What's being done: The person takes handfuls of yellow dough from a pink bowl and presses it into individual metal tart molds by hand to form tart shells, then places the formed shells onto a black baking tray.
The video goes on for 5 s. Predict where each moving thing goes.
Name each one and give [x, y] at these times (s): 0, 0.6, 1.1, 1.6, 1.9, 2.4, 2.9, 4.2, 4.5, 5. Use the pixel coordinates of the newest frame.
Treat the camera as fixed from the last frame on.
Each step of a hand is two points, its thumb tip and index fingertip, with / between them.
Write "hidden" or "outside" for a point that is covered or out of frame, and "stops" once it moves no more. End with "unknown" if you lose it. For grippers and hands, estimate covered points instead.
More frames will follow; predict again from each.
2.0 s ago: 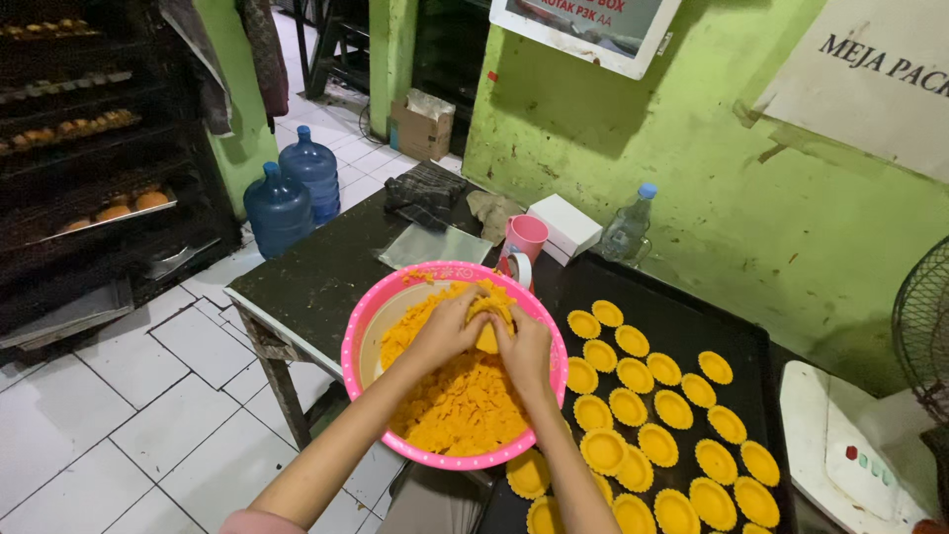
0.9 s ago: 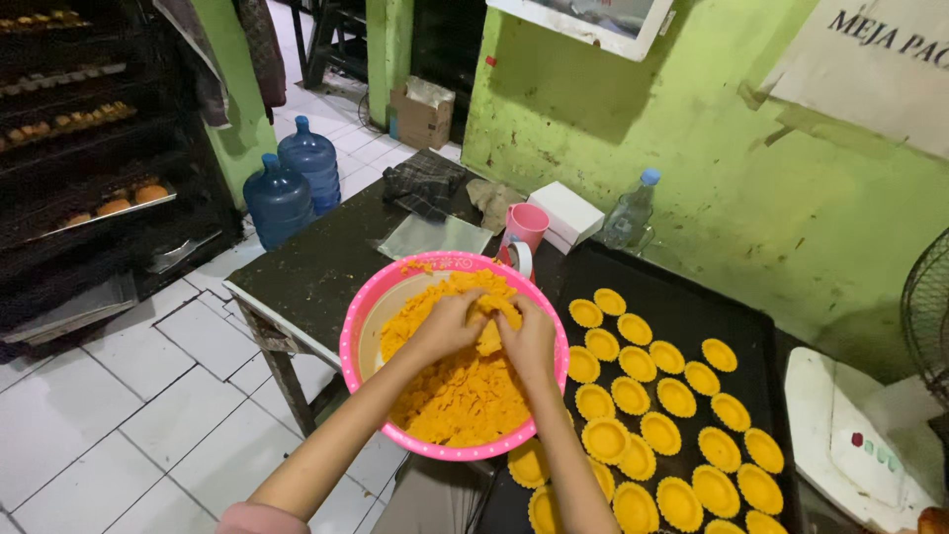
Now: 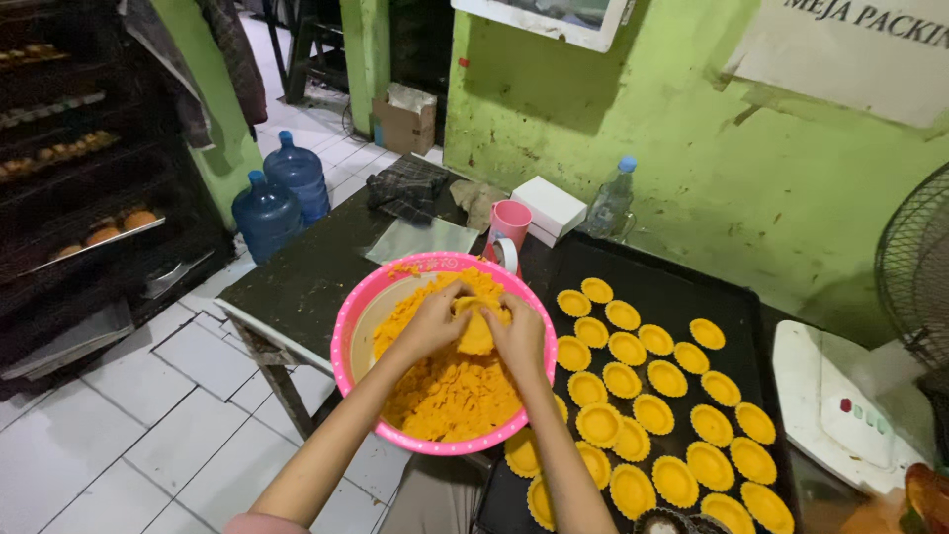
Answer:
fluted tart mold lined with yellow dough: [476, 325] [477, 319] [482, 320] [481, 317] [464, 317] [456, 349] [464, 324] [457, 330] [465, 333] [459, 327]
left hand: [473, 311]/[477, 293] [474, 312]/[486, 277] [475, 320]/[491, 274] [480, 334]/[483, 278] [471, 309]/[468, 295] [455, 339]/[461, 334] [469, 292]/[477, 299] [460, 290]/[458, 320] [471, 301]/[477, 317] [462, 290]/[466, 308]
right hand: [484, 311]/[494, 307] [476, 318]/[493, 310] [480, 315]/[492, 313] [479, 310]/[493, 307] [455, 335]/[472, 293] [469, 330]/[466, 323] [452, 342]/[476, 306] [464, 330]/[475, 309] [494, 307]/[483, 322] [470, 327]/[474, 309]

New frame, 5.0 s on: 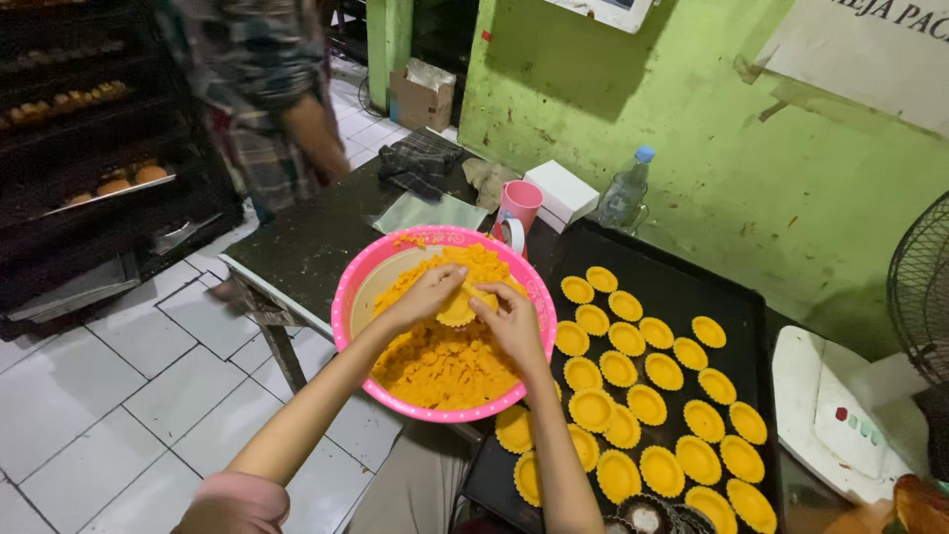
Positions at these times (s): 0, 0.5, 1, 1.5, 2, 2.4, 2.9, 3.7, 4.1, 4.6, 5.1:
fluted tart mold lined with yellow dough: [458, 303] [467, 293] [473, 297] [476, 301] [476, 309] [474, 306] [475, 304] [474, 314] stops
left hand: [465, 266]/[467, 284] [477, 290]/[477, 268] [478, 306]/[489, 275] [467, 289]/[474, 279] [469, 295]/[480, 283] [469, 296]/[480, 279] [466, 292]/[473, 280] [467, 297]/[478, 285] [468, 302]/[480, 279] [461, 300]/[476, 266] [472, 317]/[483, 278]
right hand: [470, 302]/[476, 285] [498, 284]/[495, 286] [476, 291]/[486, 287] [479, 293]/[488, 294] [475, 298]/[486, 294] [476, 298]/[486, 295] [479, 298]/[488, 291] [473, 303]/[485, 301] [476, 303]/[485, 303] [468, 305]/[480, 295] [468, 306]/[477, 301]

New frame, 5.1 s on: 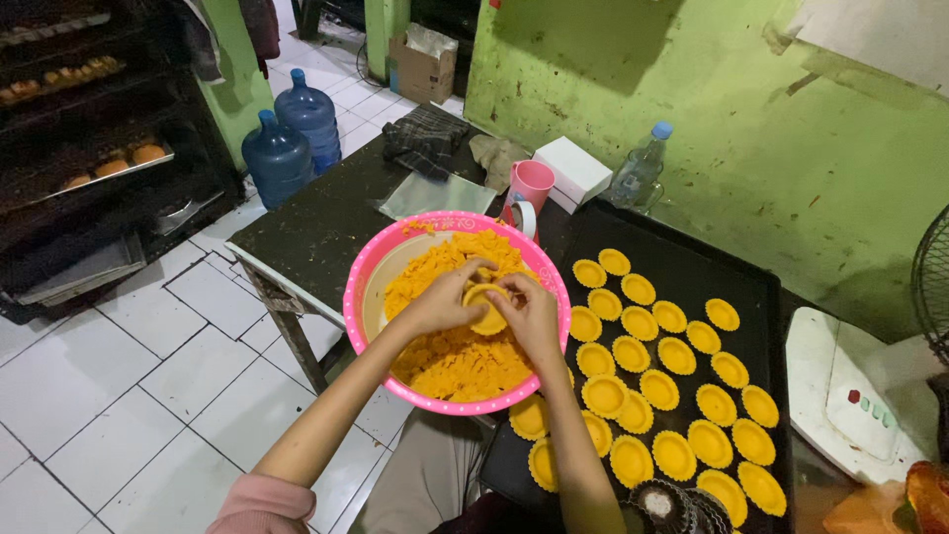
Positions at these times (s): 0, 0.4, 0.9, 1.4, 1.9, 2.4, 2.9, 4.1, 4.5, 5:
fluted tart mold lined with yellow dough: [485, 307] [477, 289] [472, 312] [484, 305] [470, 286] [462, 295] [469, 300] [485, 298] [487, 286] [514, 282]
left hand: [488, 306]/[498, 265] [485, 280]/[492, 275] [482, 306]/[489, 296] [497, 270]/[498, 284] [479, 255]/[486, 267] [477, 263]/[478, 275] [478, 266]/[483, 289] [486, 265]/[499, 274] [476, 247]/[485, 252] [489, 244]/[497, 276]
right hand: [484, 294]/[492, 289] [481, 305]/[498, 258] [492, 285]/[483, 288] [518, 273]/[508, 293] [482, 298]/[493, 275] [519, 279]/[509, 270] [503, 285]/[498, 286] [485, 284]/[490, 279] [500, 284]/[498, 274] [499, 301]/[507, 253]

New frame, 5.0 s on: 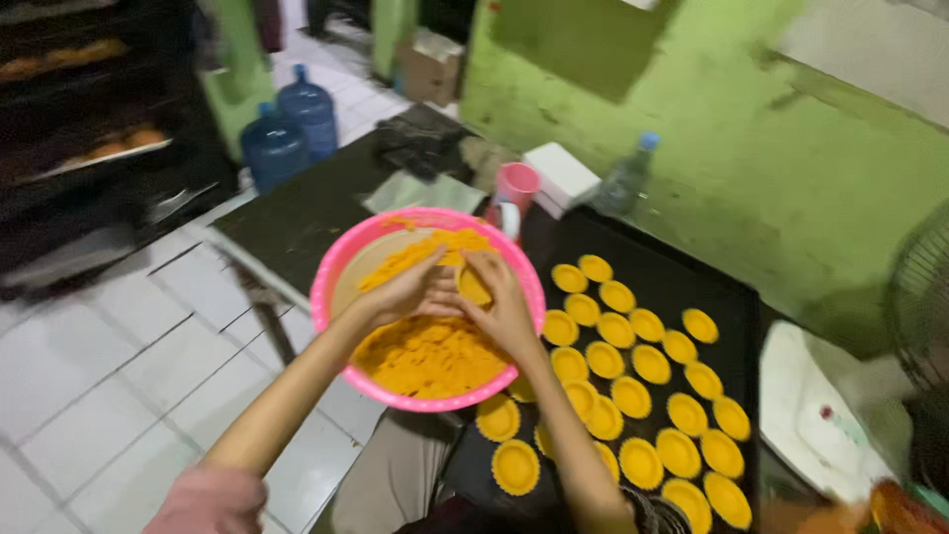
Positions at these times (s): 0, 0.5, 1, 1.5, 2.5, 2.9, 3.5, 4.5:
fluted tart mold lined with yellow dough: [473, 282] [629, 279] [638, 257] stops
fluted metal tart mold: hidden hidden [616, 505] [622, 490] [395, 260] [407, 267] [398, 261] [399, 264]
empty fluted metal tart mold: hidden hidden hidden [622, 518] [613, 452] stops
left hand: [445, 243]/[456, 275] [428, 291]/[444, 271] [436, 297]/[445, 288] [438, 301]/[444, 294] [382, 224]/[393, 236] [397, 233]/[405, 239] [400, 242]/[405, 234] [405, 242]/[414, 240]
right hand: [454, 301]/[462, 252] [630, 272]/[653, 253] [635, 526]/[634, 483] [641, 483]/[632, 475] [437, 361]/[439, 334] [436, 320]/[435, 288] [443, 346]/[433, 324] [403, 275]/[404, 261]

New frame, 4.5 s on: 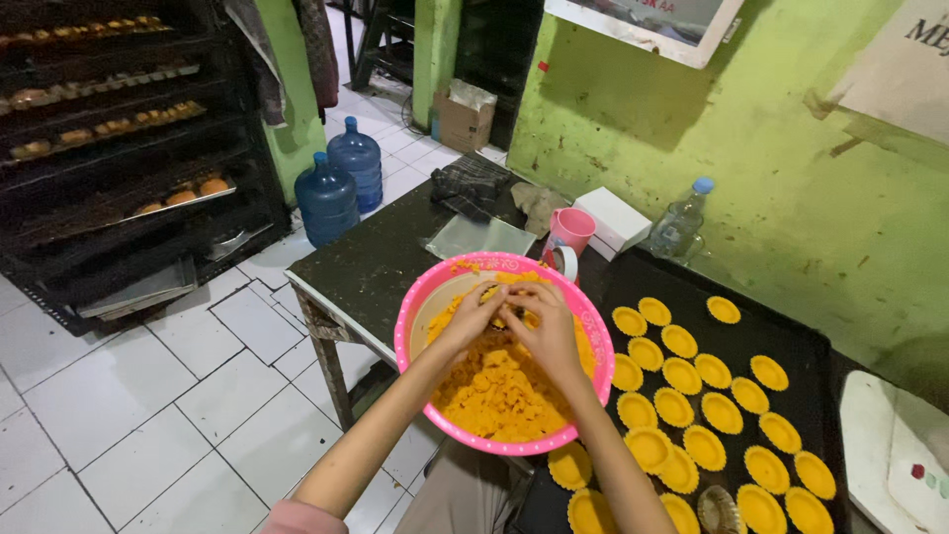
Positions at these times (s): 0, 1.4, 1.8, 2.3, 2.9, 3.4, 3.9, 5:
fluted metal tart mold: [500, 304] [517, 304] [519, 307] [517, 316] [517, 325] [522, 325] stops
left hand: [508, 284]/[512, 282] [512, 302]/[510, 285] [520, 311]/[516, 281] [516, 306]/[511, 292] [512, 314]/[513, 299] [513, 318]/[523, 296] [509, 313]/[521, 276] [515, 319]/[519, 262]
right hand: [504, 314]/[505, 301] [522, 296]/[521, 293] [526, 303]/[524, 311] [524, 305]/[532, 313] [518, 311]/[526, 307] [524, 309]/[530, 306] [526, 310]/[536, 309] [526, 314]/[539, 308]

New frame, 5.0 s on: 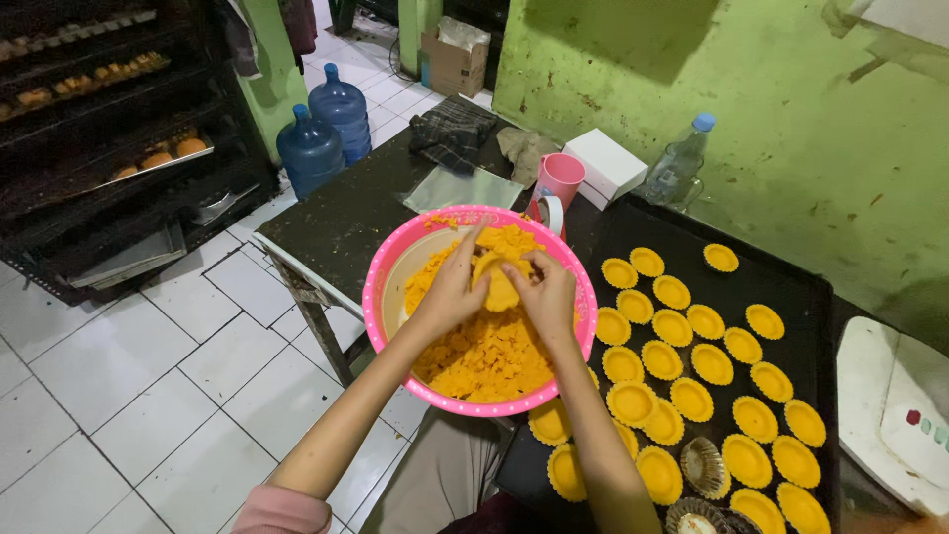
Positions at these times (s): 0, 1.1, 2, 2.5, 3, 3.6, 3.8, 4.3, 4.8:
fluted metal tart mold: [501, 280] [491, 291] [486, 292] [487, 308] [480, 293] [483, 300] [488, 304] [488, 293] [498, 300]
left hand: [487, 276]/[490, 214] [496, 283]/[494, 265] [486, 252]/[494, 261] [492, 277]/[506, 289] [479, 260]/[495, 271] [488, 263]/[492, 284] [494, 267]/[496, 287] [489, 260]/[503, 265] [504, 287]/[514, 286]
right hand: [502, 269]/[517, 263] [491, 302]/[504, 245] [475, 307]/[495, 271] [519, 272]/[511, 288] [493, 297]/[498, 279] [490, 307]/[498, 287] [502, 294]/[500, 291] [483, 314]/[501, 284] [555, 263]/[525, 278]

